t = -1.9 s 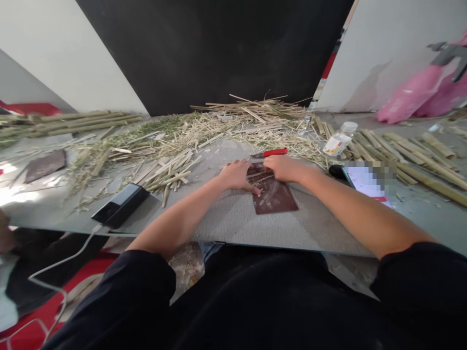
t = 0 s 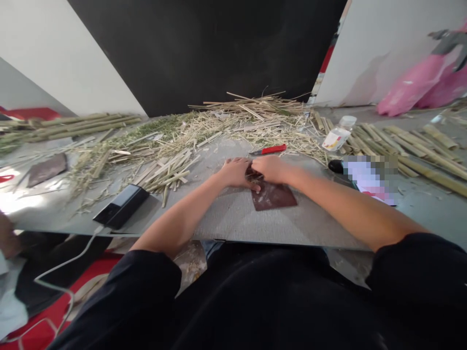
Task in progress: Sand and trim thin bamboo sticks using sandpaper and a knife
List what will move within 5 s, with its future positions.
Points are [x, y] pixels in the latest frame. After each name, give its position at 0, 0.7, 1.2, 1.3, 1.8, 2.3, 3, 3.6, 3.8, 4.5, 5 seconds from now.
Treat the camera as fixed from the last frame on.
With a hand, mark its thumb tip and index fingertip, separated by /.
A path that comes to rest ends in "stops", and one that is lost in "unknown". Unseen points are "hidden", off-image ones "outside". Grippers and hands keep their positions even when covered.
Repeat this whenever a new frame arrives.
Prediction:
thin bamboo strip: [255, 172] [260, 171] [259, 167] [259, 167] [257, 163] [261, 171] [263, 168] [265, 165] [264, 166] [263, 168] hidden
left hand: [258, 190]/[256, 164] [258, 190]/[257, 164] [257, 190]/[254, 166] [257, 189]/[253, 168] [246, 164]/[244, 169] [265, 193]/[257, 170] stops
right hand: [265, 171]/[262, 172] [268, 169]/[264, 171] [256, 175]/[255, 175] [252, 176]/[251, 177] [267, 164]/[263, 166] [275, 166]/[270, 169] [266, 170]/[263, 173] [281, 162]/[275, 164] [265, 170]/[262, 172] [275, 164]/[271, 167] [264, 171]/[263, 173]

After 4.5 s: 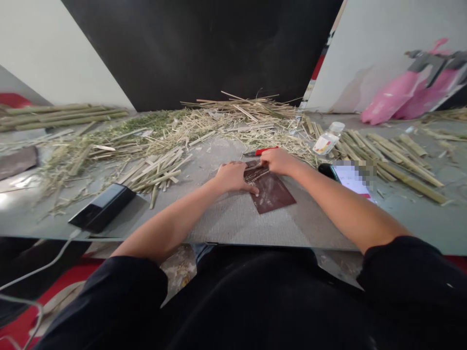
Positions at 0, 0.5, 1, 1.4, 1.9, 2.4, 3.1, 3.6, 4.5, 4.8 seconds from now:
thin bamboo strip: [255, 169] hidden hidden hidden [250, 176] [252, 173] [251, 174] [251, 167] [251, 150] [246, 143]
left hand: [258, 193]/[249, 170] [258, 193]/[247, 171] [257, 193]/[246, 172] [257, 192]/[246, 172] [258, 192]/[246, 173] [257, 193]/[247, 171] [256, 192]/[247, 172] [257, 193]/[246, 172] [237, 153]/[230, 142] [264, 176]/[259, 169]
right hand: [267, 166]/[263, 169] [257, 172]/[255, 174] [258, 174]/[256, 176] [257, 174]/[255, 176] [260, 174]/[259, 176] [265, 169]/[261, 172] [260, 172]/[258, 173] [258, 173]/[254, 174] [267, 158]/[266, 155] [261, 165]/[262, 158]

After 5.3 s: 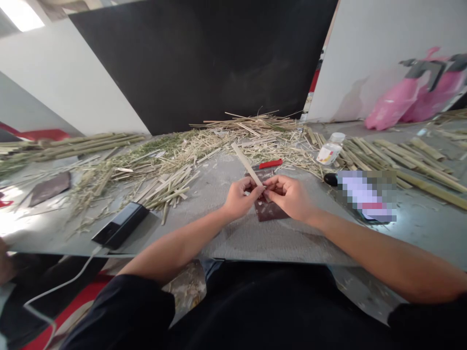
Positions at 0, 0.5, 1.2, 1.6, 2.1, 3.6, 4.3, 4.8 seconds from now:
thin bamboo strip: [248, 166] [251, 171] [267, 185] [262, 190] [268, 190] [267, 194] [265, 193] [262, 199]
left hand: [264, 186]/[261, 192] [256, 185]/[259, 193] [267, 195]/[264, 199] [265, 199]/[263, 204] [260, 196]/[256, 184] [265, 211]/[258, 182] stops
right hand: [262, 192]/[264, 187] [263, 196]/[261, 186] [287, 171]/[282, 170] [271, 194]/[264, 194] [276, 186]/[281, 188] [275, 191]/[276, 193] [273, 191]/[275, 193] [272, 193]/[273, 195]

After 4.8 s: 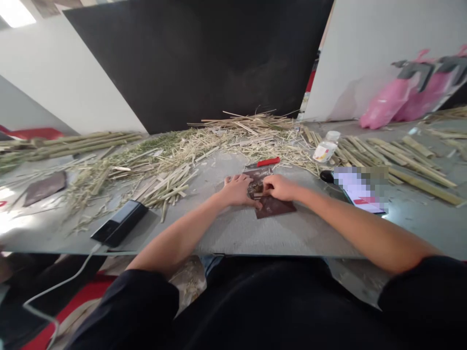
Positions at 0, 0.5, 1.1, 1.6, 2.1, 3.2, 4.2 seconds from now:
dark brown sandpaper sheet: [271, 198] [271, 195] [271, 198] [270, 193] [268, 189] [251, 165] [226, 144]
thin bamboo strip: [260, 194] [273, 181] [262, 195] [269, 185] [280, 175] [279, 171] [278, 170]
left hand: [262, 206]/[255, 178] [264, 206]/[255, 178] [263, 206]/[256, 178] [262, 207]/[255, 178] [269, 212]/[266, 209] [234, 176]/[233, 173] [212, 153]/[209, 156]
right hand: [269, 189]/[271, 191] [275, 184]/[277, 185] [272, 190]/[272, 192] [275, 186]/[277, 188] [283, 172]/[284, 175] stops

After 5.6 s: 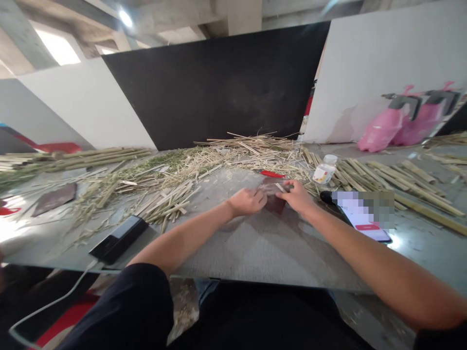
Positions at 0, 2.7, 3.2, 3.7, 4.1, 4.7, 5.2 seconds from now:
dark brown sandpaper sheet: [273, 199] [259, 207] [259, 207] [259, 207] [255, 207] [258, 214] [260, 218]
thin bamboo strip: [273, 190] [272, 194] [271, 200] [275, 197] [268, 202] [257, 210] [259, 215]
right hand: [276, 191]/[283, 185] [276, 199]/[274, 195] [274, 200]/[273, 205] [275, 200]/[275, 202] [262, 211]/[263, 198] [265, 209]/[263, 213] [267, 217]/[258, 221]

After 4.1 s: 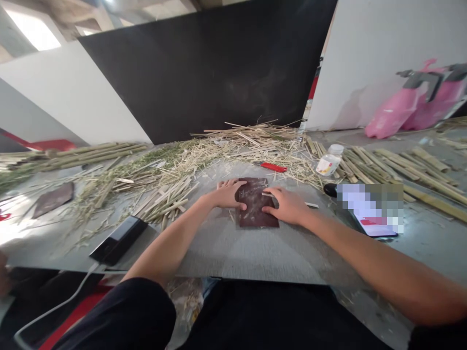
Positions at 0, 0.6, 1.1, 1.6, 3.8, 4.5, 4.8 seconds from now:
dark brown sandpaper sheet: [256, 203] [259, 211] [261, 215] [263, 219] stops
thin bamboo strip: [269, 198] [258, 207] [260, 212] [262, 221] hidden [258, 219] [259, 220]
left hand: [248, 211]/[247, 181] [260, 218]/[260, 189] unknown
right hand: [263, 207]/[264, 193] [266, 205]/[264, 209] [268, 214]/[259, 217] [271, 217]/[260, 220] unknown

